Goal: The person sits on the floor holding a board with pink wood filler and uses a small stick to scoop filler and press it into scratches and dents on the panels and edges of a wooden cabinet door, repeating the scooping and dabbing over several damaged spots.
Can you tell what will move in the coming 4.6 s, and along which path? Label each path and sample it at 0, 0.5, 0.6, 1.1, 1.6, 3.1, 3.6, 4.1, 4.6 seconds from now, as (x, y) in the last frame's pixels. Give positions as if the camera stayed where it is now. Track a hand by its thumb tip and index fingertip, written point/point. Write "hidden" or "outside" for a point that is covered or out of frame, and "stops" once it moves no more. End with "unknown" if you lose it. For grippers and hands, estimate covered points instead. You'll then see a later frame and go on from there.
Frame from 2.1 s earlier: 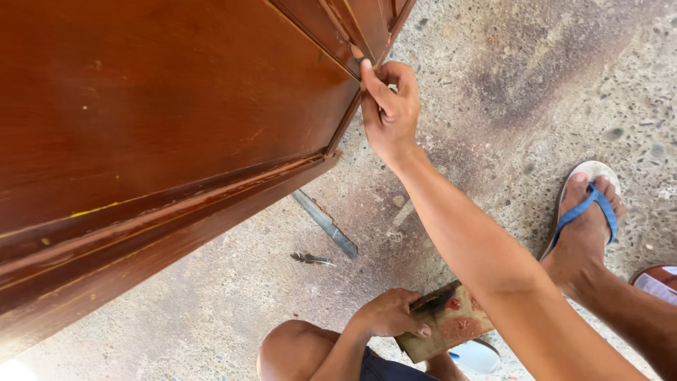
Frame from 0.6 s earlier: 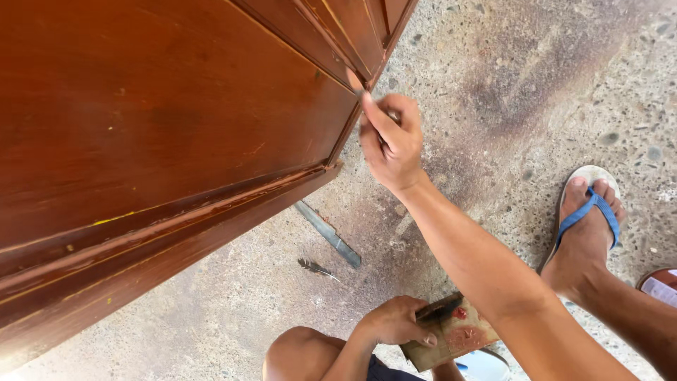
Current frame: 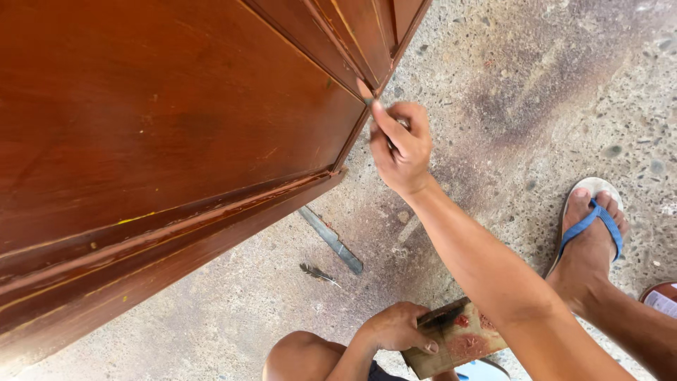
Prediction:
wooden board with pink filler: (457, 337) (449, 274) (464, 227) (507, 212) (442, 216) (293, 354) stops
thin filler applicator stick: (370, 102) (455, 135) (519, 158) (593, 304) (552, 326) (352, 153) (350, 156) (350, 157) (353, 152)
left hand: (433, 352)/(428, 329) (425, 297)/(418, 273) (435, 275)/(433, 251) (462, 312)/(459, 256) (403, 308)/(395, 259) outside/(298, 359) outside/(299, 355) stops
right hand: (373, 118)/(368, 97) (457, 146)/(450, 112) (531, 190)/(525, 148) (625, 366)/(621, 335) (566, 362)/(552, 320) (356, 111)/(344, 108) (352, 118)/(342, 110) (359, 117)/(351, 109) (363, 111)/(355, 104)

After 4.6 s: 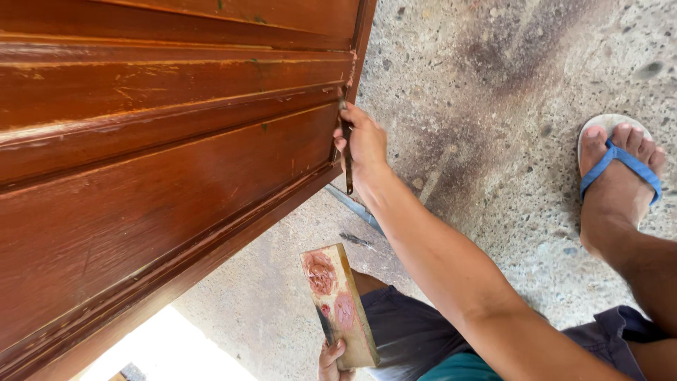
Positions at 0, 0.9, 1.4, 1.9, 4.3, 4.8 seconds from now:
wooden board with pink filler: (340, 305) (340, 306) (341, 307) (341, 307) (467, 107) (467, 107)
thin filler applicator stick: (346, 140) (338, 132) (321, 153) (343, 131) (354, 141) (354, 137)
right hand: (343, 103)/(339, 95) (340, 98)/(338, 91) (320, 115)/(318, 106) (342, 92)/(340, 93) (354, 107)/(348, 97) (353, 101)/(346, 95)

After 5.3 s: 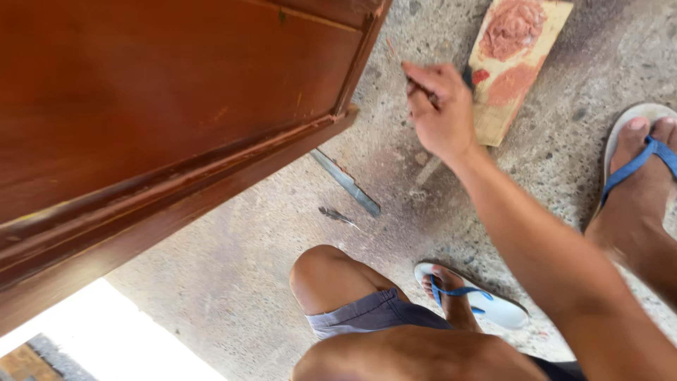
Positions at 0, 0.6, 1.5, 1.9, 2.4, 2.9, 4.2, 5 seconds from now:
thin filler applicator stick: (423, 90) (400, 28) (390, 34) (496, 86) (512, 93) (536, 90) (370, 124) (379, 113)
right hand: (411, 86)/(398, 64) (413, 42)/(394, 28) (413, 54)/(391, 41) (496, 96)/(489, 82) (526, 99)/(513, 87) (541, 101)/(532, 90) (354, 96)/(351, 84) (362, 87)/(360, 70)

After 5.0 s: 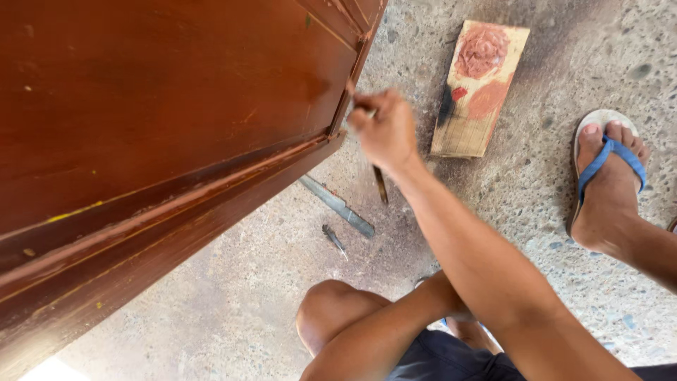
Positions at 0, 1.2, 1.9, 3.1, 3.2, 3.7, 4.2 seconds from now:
thin filler applicator stick: (368, 132) (369, 107) (350, 126) (522, 100) (504, 114) (392, 110) (365, 83)
left hand: (474, 314)/(474, 309) (479, 307)/(477, 303) (480, 309)/(477, 305) (475, 305)/(466, 303) (474, 305)/(467, 303) (467, 294)/(466, 293) (469, 297)/(466, 299)
right hand: (351, 109)/(347, 93) (350, 79)/(352, 64) (341, 115)/(340, 97) (517, 112)/(509, 101) (517, 107)/(510, 94) (395, 110)/(371, 119) (367, 88)/(350, 97)

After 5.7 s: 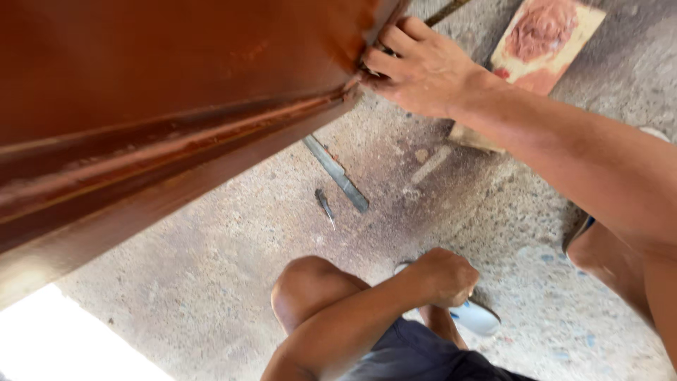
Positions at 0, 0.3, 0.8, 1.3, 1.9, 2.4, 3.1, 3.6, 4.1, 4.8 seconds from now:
thin filler applicator stick: (407, 37) (411, 35) (410, 41) (368, 103) (432, 53) (398, 101) (383, 75) (452, 34) (398, 45) (416, 43)
left hand: (455, 291)/(456, 290) (457, 290)/(458, 288) (457, 290)/(457, 288) (450, 294)/(449, 294) (454, 293)/(453, 292) (444, 298)/(442, 297) (448, 299)/(446, 297) stops
right hand: (388, 75)/(365, 72) (386, 70)/(360, 73) (381, 74)/(357, 77) (389, 119)/(365, 110) (399, 77)/(373, 78) (387, 98)/(380, 77) (384, 97)/(377, 67) (413, 49)/(396, 52) (416, 47)/(389, 43) (402, 75)/(372, 71)

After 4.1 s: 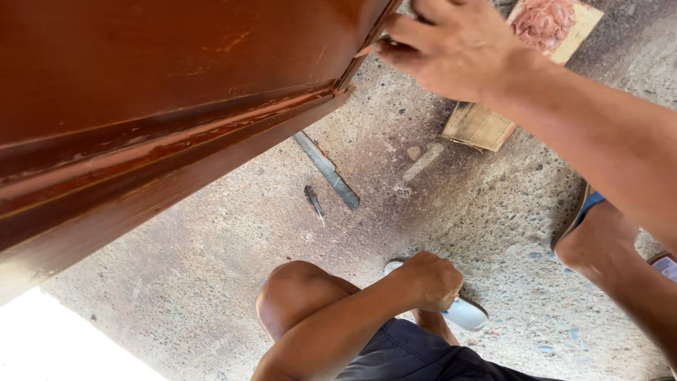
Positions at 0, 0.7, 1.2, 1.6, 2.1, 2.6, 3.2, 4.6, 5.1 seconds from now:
thin filler applicator stick: (391, 38) (411, 36) (402, 46) (395, 53) (400, 86) (435, 118) (413, 153) (394, 179) (415, 190)
gray metal knife blade: (328, 170) (328, 170) (328, 170) (328, 170) (328, 170) (321, 161) (354, 203) hidden (368, 169)
left hand: (447, 296)/(442, 294) (448, 294)/(440, 293) (449, 293)/(437, 294) (443, 291)/(435, 290) (447, 275)/(441, 272) (352, 169)/(322, 170) (341, 221)/(335, 211) (351, 184)/(341, 184) (344, 181)/(337, 180)
right hand: (411, 40)/(382, 36) (396, 69)/(364, 65) unknown

